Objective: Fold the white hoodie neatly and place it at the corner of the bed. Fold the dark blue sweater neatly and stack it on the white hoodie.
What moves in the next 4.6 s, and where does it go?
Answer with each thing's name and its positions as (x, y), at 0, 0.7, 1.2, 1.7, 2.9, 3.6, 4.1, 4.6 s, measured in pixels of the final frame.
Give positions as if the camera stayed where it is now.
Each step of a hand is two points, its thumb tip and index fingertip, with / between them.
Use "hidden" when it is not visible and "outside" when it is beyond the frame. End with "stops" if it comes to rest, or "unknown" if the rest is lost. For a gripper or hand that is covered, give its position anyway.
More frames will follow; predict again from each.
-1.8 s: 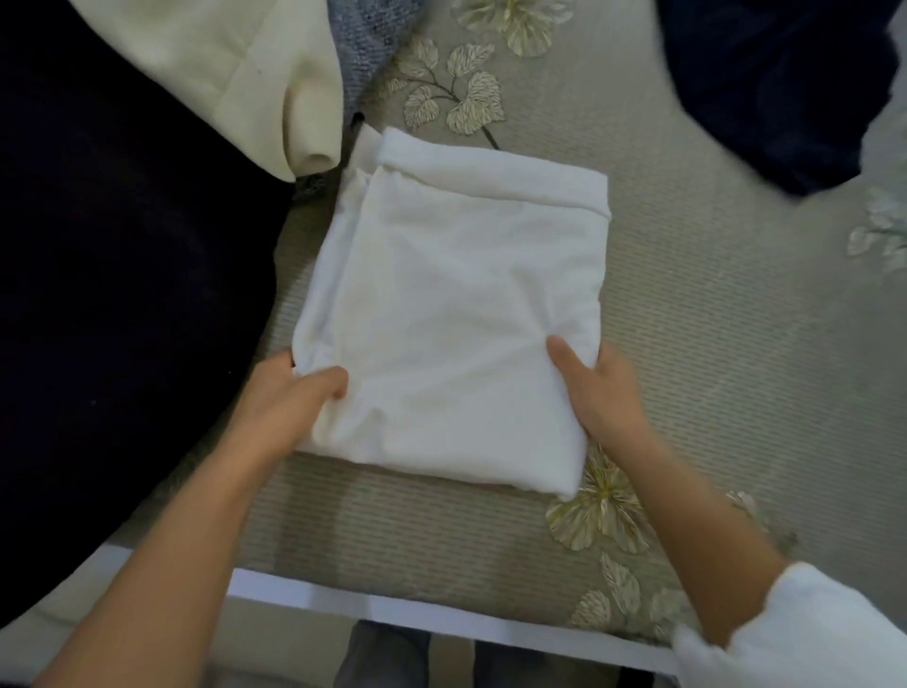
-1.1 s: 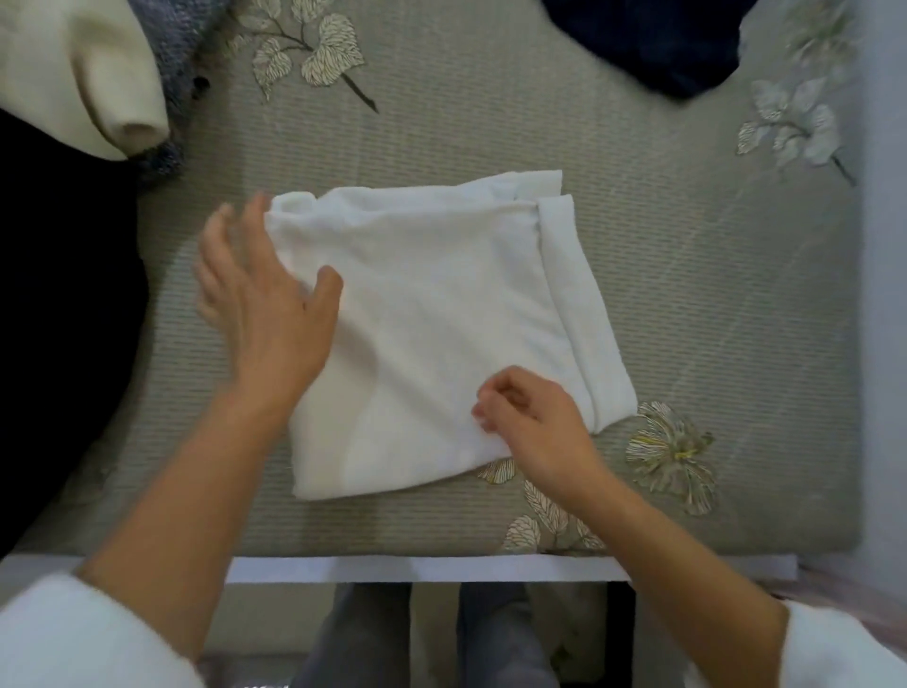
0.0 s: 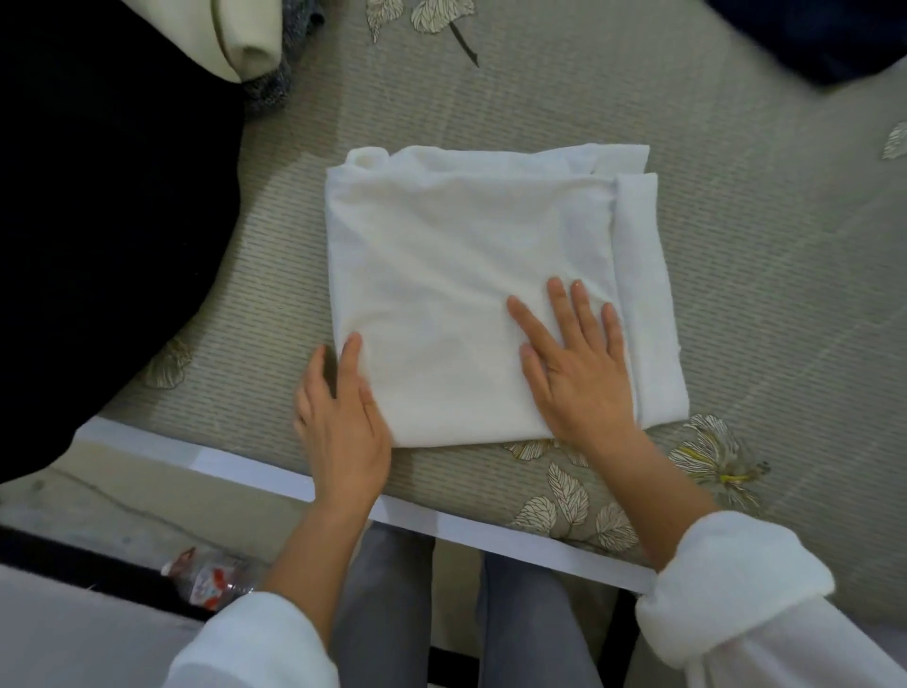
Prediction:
white hoodie: (496, 298) (494, 322) (828, 444) (853, 454) (865, 414) stops
dark blue sweater: (822, 34) (822, 34) (822, 34) (822, 34) outside outside outside hidden
left hand: (359, 381)/(350, 339) (368, 330)/(368, 326) (827, 323)/(842, 306) (835, 393)/(835, 310) (627, 133)/(612, 83) (605, 116)/(609, 101) (549, 243)/(562, 112) unknown
right hand: (527, 345)/(520, 299) (602, 327)/(599, 309) (894, 571)/outside (838, 572)/(813, 568) (813, 92)/(874, 14) (710, 137)/(702, 108) (715, 107)/(707, 143) unknown

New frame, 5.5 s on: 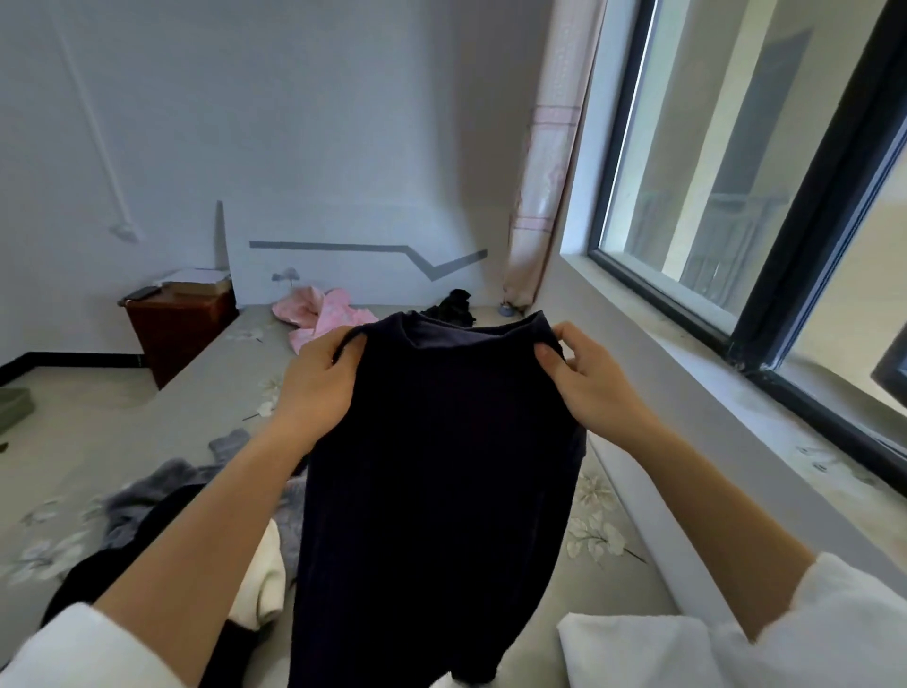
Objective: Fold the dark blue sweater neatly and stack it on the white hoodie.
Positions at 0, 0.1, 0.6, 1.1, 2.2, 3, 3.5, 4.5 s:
dark blue sweater: (432, 496) (425, 502) (454, 551) (442, 523) (432, 400) (421, 636) (422, 648) (427, 659)
left hand: (358, 328)/(382, 338) (347, 341)/(368, 361) (315, 450)/(320, 454) (304, 413)/(298, 436) (283, 364)/(278, 321) outside outside outside
right hand: (535, 340)/(528, 348) (522, 341)/(516, 353) (534, 468)/(528, 449) (567, 434)/(572, 463) (578, 379)/(568, 351) outside outside outside

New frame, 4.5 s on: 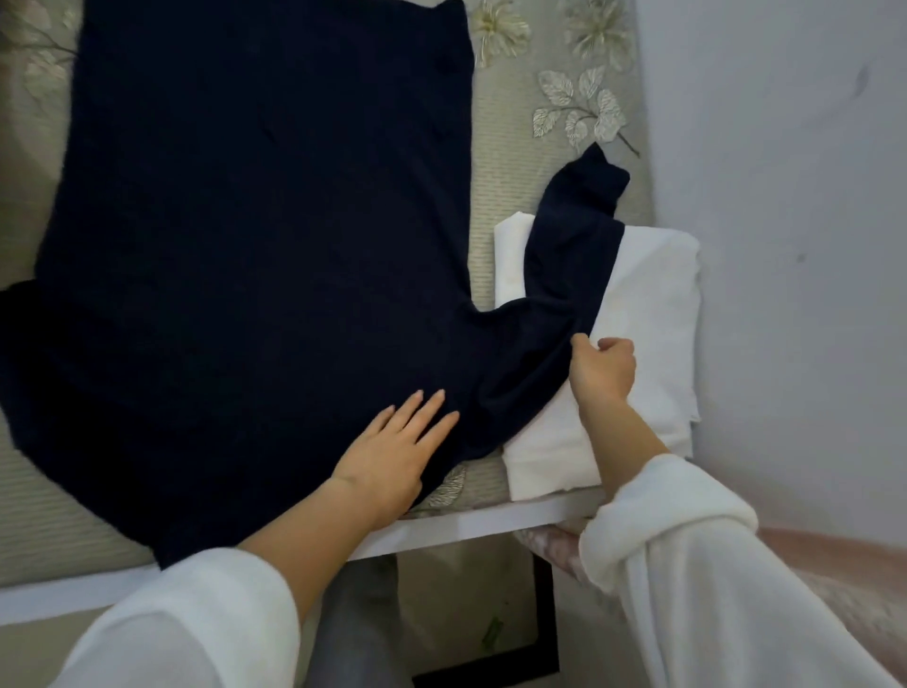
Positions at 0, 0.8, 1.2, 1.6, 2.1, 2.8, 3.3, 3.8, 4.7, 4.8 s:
dark blue sweater: (269, 262) (287, 251) (286, 261) (279, 256) (284, 250) (220, 211) (164, 179) (276, 228) (251, 236) (258, 239)
left hand: (420, 455)/(455, 395) (450, 469)/(463, 387) (440, 476)/(449, 435) (395, 432)/(403, 402) (150, 358)/(156, 326) outside outside (230, 333)/(171, 282) outside (6, 446)/(1, 374)
right hand: (579, 338)/(597, 342) (578, 144)/(629, 83) (339, 301)/(305, 268) (398, 340)/(400, 287) (307, 358)/(313, 287) (26, 162)/(21, 177) outside (148, 4)/(174, 17) outside (293, 70)/(313, 51)

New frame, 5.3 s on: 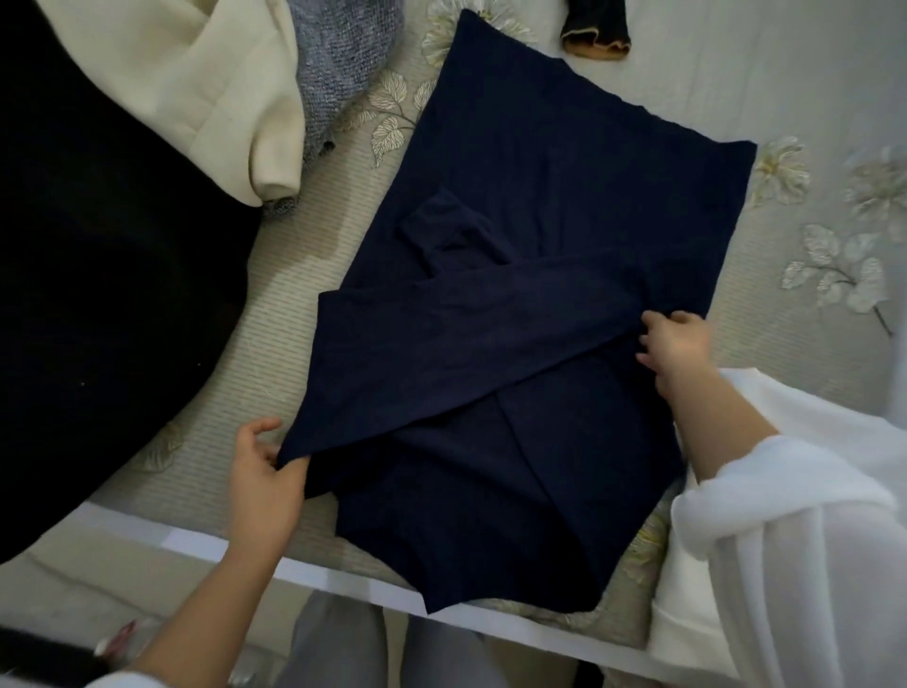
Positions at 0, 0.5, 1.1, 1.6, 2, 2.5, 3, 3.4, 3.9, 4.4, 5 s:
dark blue sweater: (524, 319) (512, 336) (507, 375) (504, 380) (504, 380) (490, 434) (522, 384) (519, 318) (526, 314) (532, 303) (531, 298)
left hand: (315, 435)/(289, 419) (308, 460)/(309, 443) (286, 517)/(278, 517) (282, 576)/(319, 487) (339, 558)/(388, 517) (358, 649)/(349, 624) (418, 373)/(419, 385) (479, 150)/(470, 103) (433, 167)/(416, 160) (480, 296)/(481, 249) (404, 353)/(463, 322)
right hand: (646, 313)/(667, 309) (412, 619)/(467, 536) (478, 657)/(476, 600) (538, 679)/(508, 591) (512, 633)/(506, 567) outside/(507, 687) (649, 464)/(623, 459) (667, 225)/(677, 212) (686, 265)/(690, 270) (630, 326)/(668, 295) (618, 453)/(596, 406)

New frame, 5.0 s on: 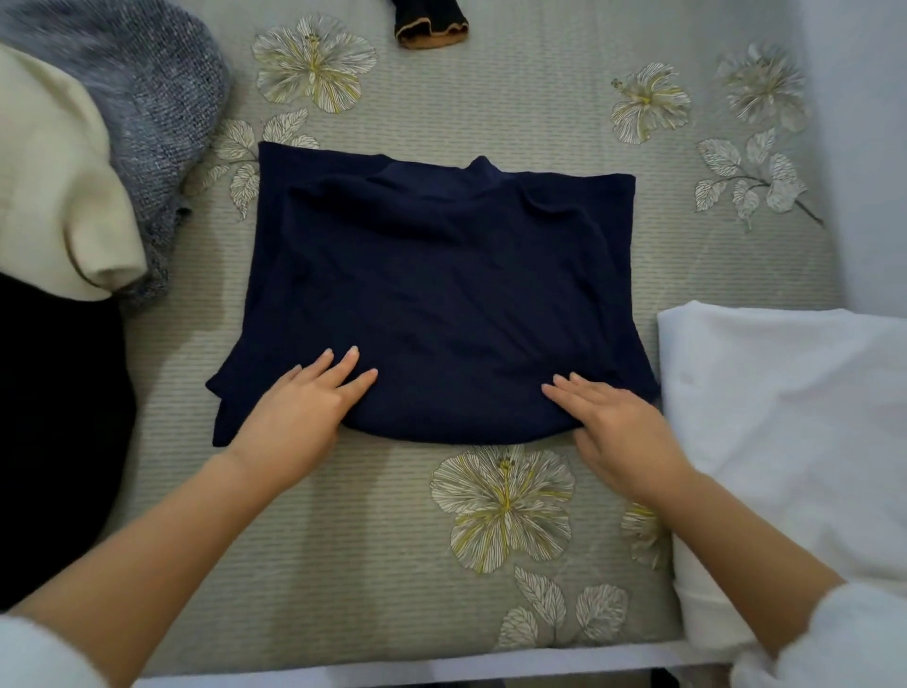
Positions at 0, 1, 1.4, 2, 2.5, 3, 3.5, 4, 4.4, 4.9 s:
dark blue sweater: (439, 301) (439, 383) (440, 388) (409, 383) (385, 383) (284, 418) (304, 397) (351, 446) (350, 451) (373, 453)
left hand: (324, 401)/(376, 349) (369, 229)/(363, 214) (411, 319)/(390, 273) (633, 533)/(598, 435) (474, 460)/(469, 436) (195, 539)/(199, 515) (275, 503)/(262, 495) (199, 490)/(175, 491) (201, 514)/(203, 505) (248, 470)/(207, 436)
right hand: (582, 432)/(547, 390) (490, 241)/(497, 231) (542, 334)/(542, 292) (570, 330)/(619, 292) (518, 279)/(526, 240) (228, 307)/(260, 236) (384, 335)/(397, 335) (494, 424)/(502, 444) (476, 359)/(507, 376) (477, 328)/(497, 316)

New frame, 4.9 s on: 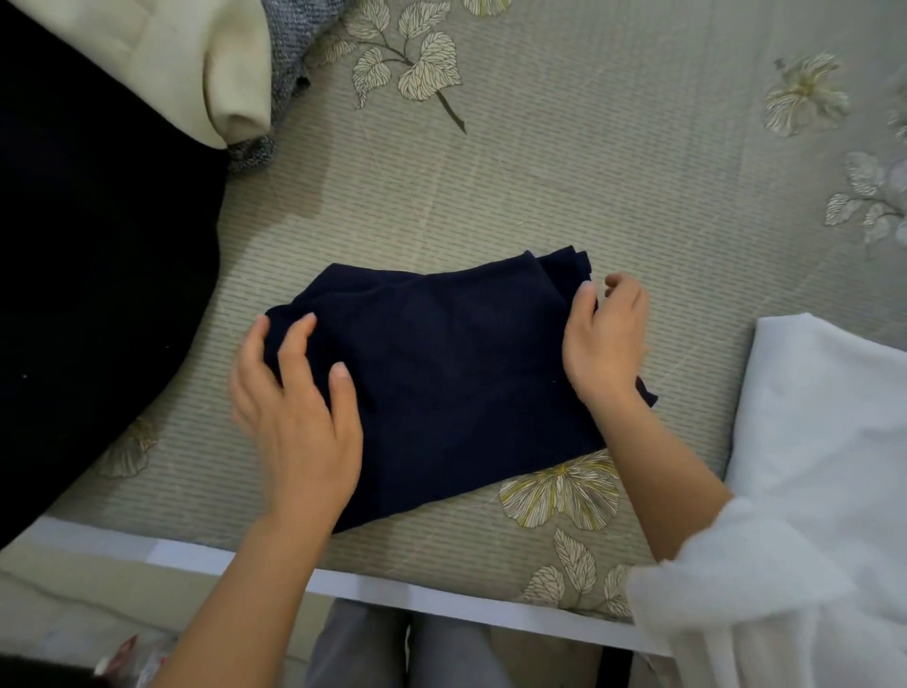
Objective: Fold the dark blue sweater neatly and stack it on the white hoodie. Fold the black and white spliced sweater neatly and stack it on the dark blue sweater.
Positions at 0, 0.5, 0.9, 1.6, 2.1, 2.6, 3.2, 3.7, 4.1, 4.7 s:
dark blue sweater: (451, 383) (450, 381) (449, 377) (478, 417) outside outside outside hidden hidden hidden
black and cream sweater: (106, 234) (106, 234) (106, 234) (106, 234) (106, 234) (106, 234) (106, 234) (106, 234) outside hidden
left hand: (335, 366)/(301, 320) (290, 345)/(267, 310) (388, 377)/(350, 322) (309, 423)/(313, 417) (785, 376)/(832, 370) outside (810, 365)/(843, 314) (281, 198)/(296, 149) outside unknown
right hand: (585, 284)/(602, 279) (610, 256)/(626, 238) (497, 354)/(504, 298) (602, 381)/(598, 373) outside outside (834, 485)/(871, 455) (439, 260)/(457, 224) outside outside

